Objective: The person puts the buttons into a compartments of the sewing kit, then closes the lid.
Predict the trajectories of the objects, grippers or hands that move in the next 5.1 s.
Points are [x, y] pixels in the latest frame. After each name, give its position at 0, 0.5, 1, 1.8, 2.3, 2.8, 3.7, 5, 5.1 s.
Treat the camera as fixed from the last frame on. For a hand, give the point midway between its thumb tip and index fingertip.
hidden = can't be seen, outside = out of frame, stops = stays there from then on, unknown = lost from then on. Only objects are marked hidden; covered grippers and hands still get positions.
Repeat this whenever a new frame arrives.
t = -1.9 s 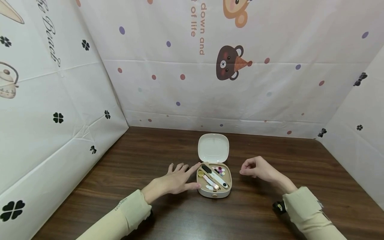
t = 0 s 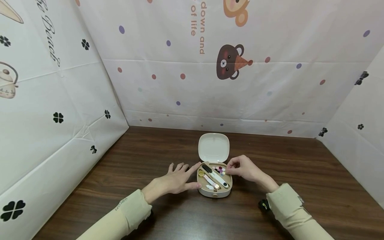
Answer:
small white button: hidden hidden hidden hidden hidden [257, 176] [249, 172] [230, 173] [229, 173]
right hand: [229, 173] [230, 172] [241, 171] [264, 177] [266, 178] [260, 177] [252, 173] [233, 175] [232, 175]

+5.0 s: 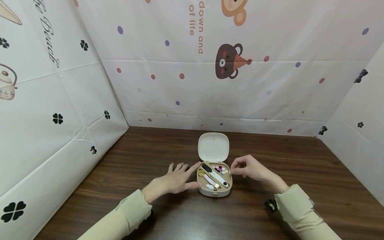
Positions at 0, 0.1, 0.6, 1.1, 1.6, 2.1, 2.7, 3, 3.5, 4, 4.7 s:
right hand: [233, 174] [232, 175] [228, 177] [228, 177] [241, 172] [263, 175] [269, 179] [271, 179] [271, 179] [272, 179] [264, 177]

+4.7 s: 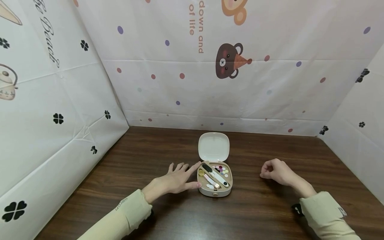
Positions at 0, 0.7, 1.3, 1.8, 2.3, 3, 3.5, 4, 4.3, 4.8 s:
small white button: [260, 176] [243, 172] [232, 172] [227, 173] stops
right hand: [264, 177] [248, 173] [236, 174] [230, 174] [230, 174] [230, 160] [236, 138] unknown

